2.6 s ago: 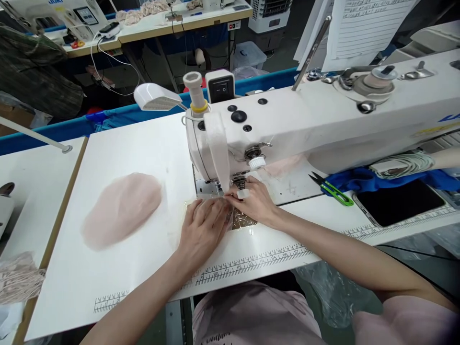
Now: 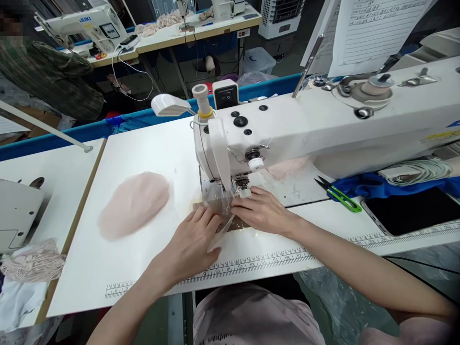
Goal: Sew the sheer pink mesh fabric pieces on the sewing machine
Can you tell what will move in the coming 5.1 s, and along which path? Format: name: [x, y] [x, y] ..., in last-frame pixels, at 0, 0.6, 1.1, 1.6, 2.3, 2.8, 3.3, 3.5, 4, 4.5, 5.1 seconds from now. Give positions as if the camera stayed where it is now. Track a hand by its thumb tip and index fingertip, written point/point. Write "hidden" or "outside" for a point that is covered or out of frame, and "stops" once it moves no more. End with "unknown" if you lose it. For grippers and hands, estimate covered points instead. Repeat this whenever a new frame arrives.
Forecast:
sheer pink mesh piece: [221, 217] [223, 196] [227, 205] [230, 211] [225, 203] [223, 204] [222, 203] [223, 203] [223, 202] [222, 205] [224, 211]
left hand: [218, 237]/[222, 228] [225, 200]/[218, 208] [224, 210]/[215, 219] [224, 221]/[232, 210] [221, 208]/[228, 197] [220, 212]/[229, 201] [219, 210]/[229, 198] [218, 209]/[229, 197] [218, 206]/[228, 195] [224, 214]/[219, 193] [207, 201]/[222, 193]
right hand: [240, 208]/[233, 211] [239, 188]/[236, 193] [238, 200]/[236, 203] [239, 209]/[240, 213] [239, 197]/[235, 202] [237, 200]/[232, 203] [235, 202]/[231, 201] [236, 201]/[231, 200] [235, 201]/[231, 199] [235, 200]/[232, 198] [227, 211]/[229, 208]

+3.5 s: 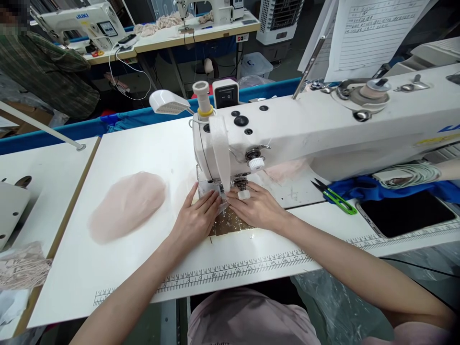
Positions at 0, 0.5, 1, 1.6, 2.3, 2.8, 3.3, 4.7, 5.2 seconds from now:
left hand: [215, 210]/[226, 198] [216, 207]/[225, 196] [221, 215]/[216, 194] [204, 202]/[220, 194] [209, 208]/[223, 198] [211, 209]/[224, 199] [212, 210]/[225, 194] [220, 208]/[226, 205] [217, 210]/[225, 195]
right hand: [233, 203]/[228, 202] [233, 202]/[229, 200] [232, 201]/[230, 199] [225, 213]/[226, 209] [229, 200]/[229, 191] [230, 200]/[227, 188] [232, 213]/[226, 203] [225, 213]/[227, 205] [231, 208]/[226, 213]

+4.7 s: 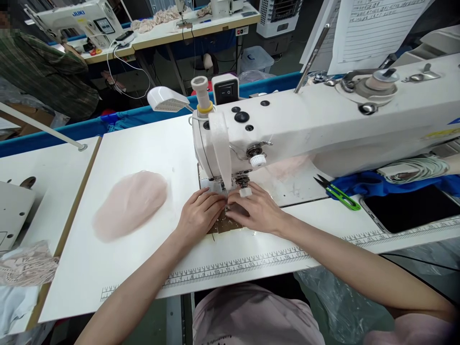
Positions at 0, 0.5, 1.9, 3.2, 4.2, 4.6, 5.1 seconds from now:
sheer pink mesh piece: [225, 206] [224, 203] [225, 201] [224, 200] [221, 193] [221, 190] [224, 216]
left hand: [221, 206]/[228, 202] [219, 208]/[226, 193] [220, 208]/[227, 194] [220, 206]/[226, 190] [221, 199]/[218, 181] [220, 198]/[216, 181] [224, 218]/[229, 212]
right hand: [227, 210]/[228, 202] [232, 206]/[228, 211] [234, 205]/[229, 209] [230, 209]/[225, 203] [229, 201]/[225, 192] [233, 198]/[230, 192] [237, 223]/[233, 221]

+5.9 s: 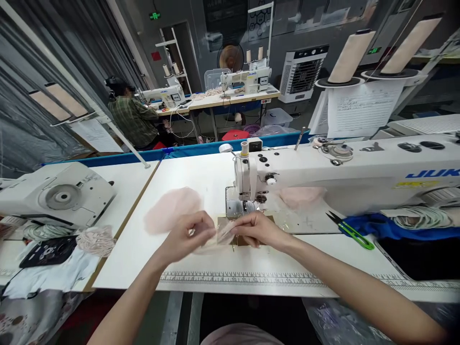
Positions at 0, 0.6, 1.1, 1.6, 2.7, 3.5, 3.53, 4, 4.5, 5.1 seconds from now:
sheer pink mesh piece: [218, 239] [204, 260] [179, 249] [174, 206] hidden hidden hidden hidden hidden hidden
sheer pink mesh piece: hidden hidden hidden hidden [296, 197] [295, 196] [297, 194] [303, 276] [263, 276] [253, 255]
left hand: [217, 232]/[211, 238] [194, 217]/[203, 212] [166, 240]/[163, 248] [173, 190]/[174, 191] [187, 196]/[185, 192] [299, 219]/[300, 205] [300, 216]/[301, 202] [280, 226]/[276, 237] [241, 235]/[245, 258] [252, 226]/[245, 231]
right hand: [231, 230]/[228, 235] [212, 219]/[204, 236] [197, 237]/[191, 238] [189, 205]/[189, 187] [311, 199]/[297, 191] [307, 198]/[297, 196] [307, 202]/[296, 200] [289, 249]/[306, 259] [261, 233]/[275, 258] [252, 227]/[251, 229]

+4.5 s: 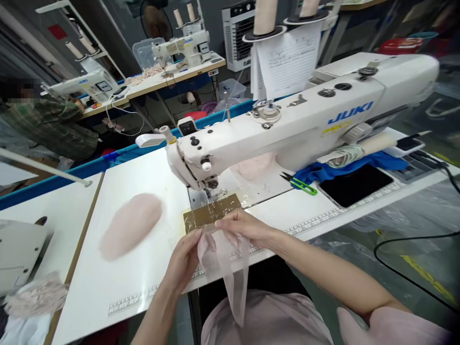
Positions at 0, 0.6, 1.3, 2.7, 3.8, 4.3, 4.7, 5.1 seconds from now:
sheer pink mesh piece: [226, 264] [215, 246] [209, 227] [211, 238] [211, 240] [218, 237] stops
left hand: [200, 231]/[211, 250] [210, 217]/[206, 223] [204, 215]/[205, 216] [203, 221]/[205, 222] [207, 219]/[203, 220] [207, 215]/[205, 220] stops
right hand: [214, 223]/[236, 240] [207, 219]/[211, 219] [207, 210]/[206, 212] [208, 221]/[207, 219] [225, 240]/[231, 243] [210, 210]/[213, 210] stops

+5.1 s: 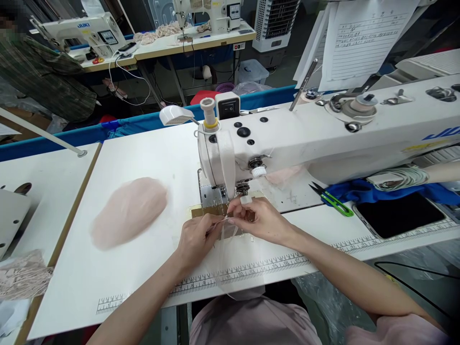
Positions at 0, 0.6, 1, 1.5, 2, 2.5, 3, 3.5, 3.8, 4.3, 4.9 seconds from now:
sheer pink mesh piece: [236, 249] [235, 249] [234, 253] [236, 257] [233, 234] [233, 231] [235, 221] [235, 220] [235, 219] [233, 217] [231, 214]
left hand: [221, 221]/[222, 222] [222, 222]/[222, 221] [220, 222]/[225, 212] [224, 224]/[224, 229] [220, 221]/[227, 212] [223, 216]/[231, 208] [226, 216]/[232, 200] [225, 214]/[230, 200] [225, 213]/[230, 200] [226, 214]/[229, 200] [221, 226]/[222, 229]
right hand: [229, 220]/[230, 219] [228, 222]/[227, 222] [233, 225]/[229, 227] [230, 221]/[230, 224] [226, 204]/[225, 207] [236, 205]/[230, 204] [236, 205]/[236, 207] [238, 204]/[237, 207] [236, 203]/[235, 205] [240, 201]/[237, 206] [245, 215]/[246, 221]

